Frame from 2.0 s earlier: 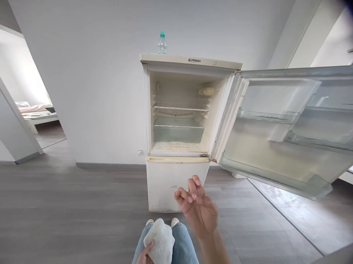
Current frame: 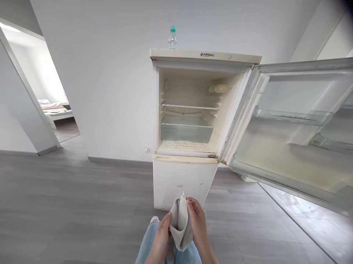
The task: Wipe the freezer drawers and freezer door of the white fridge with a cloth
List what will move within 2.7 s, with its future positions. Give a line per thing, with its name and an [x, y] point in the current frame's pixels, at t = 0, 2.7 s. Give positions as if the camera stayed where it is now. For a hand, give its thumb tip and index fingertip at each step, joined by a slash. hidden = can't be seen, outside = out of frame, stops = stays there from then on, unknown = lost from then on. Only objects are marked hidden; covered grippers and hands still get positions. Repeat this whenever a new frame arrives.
right hand: [188, 199]/[186, 200] [189, 219]/[188, 224]

